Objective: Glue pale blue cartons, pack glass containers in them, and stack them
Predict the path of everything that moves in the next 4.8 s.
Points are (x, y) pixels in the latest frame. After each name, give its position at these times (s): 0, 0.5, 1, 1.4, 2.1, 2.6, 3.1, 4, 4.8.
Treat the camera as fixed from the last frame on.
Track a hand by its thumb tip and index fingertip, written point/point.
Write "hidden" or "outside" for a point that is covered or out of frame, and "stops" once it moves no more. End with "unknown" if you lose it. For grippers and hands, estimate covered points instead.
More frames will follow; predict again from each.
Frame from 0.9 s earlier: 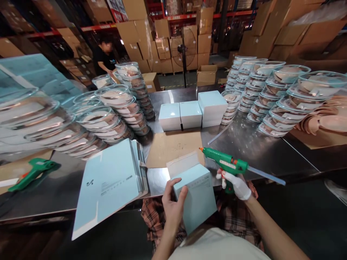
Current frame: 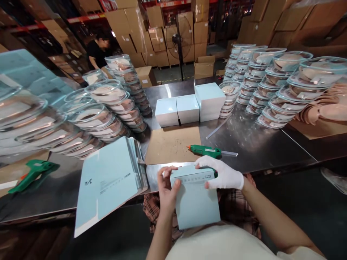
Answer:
pale blue carton: (196, 196) (179, 181) (188, 93) (185, 96) stops
pale blue carton: (108, 181) (108, 181) (108, 181) (108, 181) (177, 171) (187, 215) (195, 187) (188, 197) (197, 192)
green hot glue gun: (206, 151) (206, 151) (206, 151) (206, 151) (206, 151) (206, 151) (206, 151) (207, 154) (209, 185)
left hand: (177, 178)/(171, 171) (153, 168)/(156, 169) (154, 182)/(145, 171) (101, 185)/(84, 182) (170, 179)/(150, 170) (181, 226)/(178, 193) unknown
right hand: (204, 185)/(196, 170) (199, 203)/(203, 179) (188, 108)/(186, 96) (187, 110)/(186, 96) (201, 165)/(195, 154) (203, 204)/(196, 214) (212, 192)/(212, 165) (212, 167)/(215, 167) (204, 192)/(209, 192)

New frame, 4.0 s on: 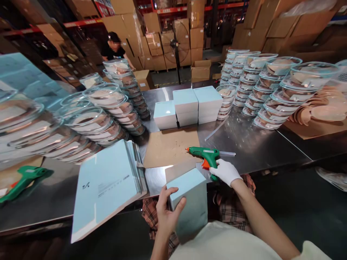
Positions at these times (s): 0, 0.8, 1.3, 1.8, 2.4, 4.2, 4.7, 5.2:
pale blue carton: (188, 199) (198, 193) (194, 193) (193, 196) (199, 205) hidden hidden (210, 171)
green hot glue gun: (206, 155) (209, 186) (224, 168) (212, 155) (214, 155) (214, 155) (214, 155) hidden
glass container with lid: (226, 92) (226, 92) (226, 92) (226, 92) (226, 92) hidden (253, 100) (263, 118)
short stack of glass containers: (224, 110) (224, 110) (224, 110) (224, 110) (224, 110) hidden (247, 120) hidden
left hand: (181, 197)/(175, 191) (194, 183)/(189, 179) (187, 186)/(180, 182) (183, 190)/(176, 185) (184, 188)/(178, 182) unknown
right hand: (211, 168)/(214, 168) (204, 193)/(209, 193) (218, 181)/(221, 180) (215, 155)/(215, 158) (206, 187)/(200, 177) unknown

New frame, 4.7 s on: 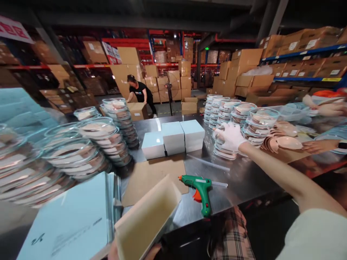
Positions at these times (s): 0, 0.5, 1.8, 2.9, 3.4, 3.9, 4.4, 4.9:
pale blue carton: hidden (189, 211) (163, 205) (168, 236) (160, 235) (168, 240) (162, 239) (142, 217)
green hot glue gun: (199, 188) hidden (197, 186) hidden (196, 184) (191, 182) stops
glass container with lid: (225, 134) (213, 159) hidden hidden hidden hidden hidden hidden
right hand: (218, 143)/(218, 130) (205, 159)/(232, 119) (199, 199)/(204, 196) unknown

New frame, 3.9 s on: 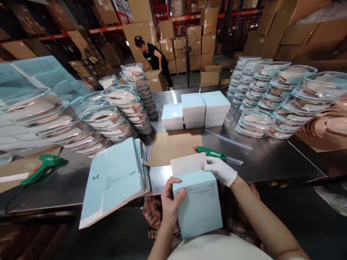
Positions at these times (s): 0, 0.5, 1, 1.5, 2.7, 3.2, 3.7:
pale blue carton: (197, 201) (193, 200) (174, 178) (167, 102) (171, 105) stops
pale blue carton: (112, 180) (112, 180) (112, 180) (112, 180) (185, 193) (187, 220) (196, 189)
left hand: (184, 188)/(180, 183) (180, 185)/(183, 184) (143, 170)/(148, 162) (122, 200)/(108, 191) (175, 194)/(170, 186) (187, 243)/(186, 203) (191, 208)/(179, 189)
right hand: (198, 167)/(194, 163) (204, 187)/(197, 181) (195, 192)/(192, 194) (170, 105)/(169, 104) (204, 167)/(201, 161) (216, 211)/(202, 220) (213, 192)/(210, 168)

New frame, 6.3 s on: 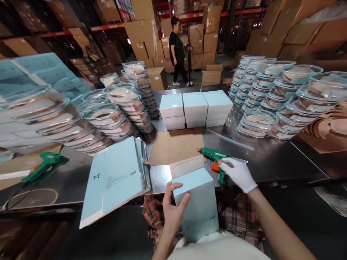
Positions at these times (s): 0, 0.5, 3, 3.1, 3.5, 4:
pale blue carton: (196, 201) (202, 208) (202, 177) (194, 176) (190, 176) (189, 175)
glass container with lid: (260, 118) (260, 118) hidden hidden (191, 179) hidden
left hand: (187, 193)/(181, 188) (188, 192)/(180, 186) (207, 196)/(180, 169) (196, 193)/(177, 169) (182, 200)/(178, 182) (187, 196)/(178, 180)
right hand: (216, 164)/(217, 165) (215, 197)/(204, 184) unknown

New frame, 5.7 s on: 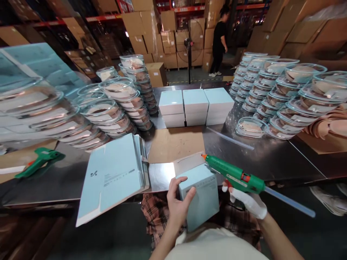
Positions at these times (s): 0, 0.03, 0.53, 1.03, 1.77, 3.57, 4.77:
pale blue carton: (198, 194) (198, 193) (190, 193) (199, 200) (199, 197) (219, 88) (223, 84)
pale blue carton: (110, 176) (110, 176) (110, 176) (110, 176) (110, 176) (118, 169) (134, 169)
green hot glue gun: (236, 173) (236, 174) (217, 159) stops
left hand: (191, 186)/(186, 180) (190, 186)/(184, 180) (182, 187)/(176, 182) (185, 183)/(170, 173) (185, 181)/(183, 182) (111, 163)/(99, 172) (117, 165)/(89, 165)

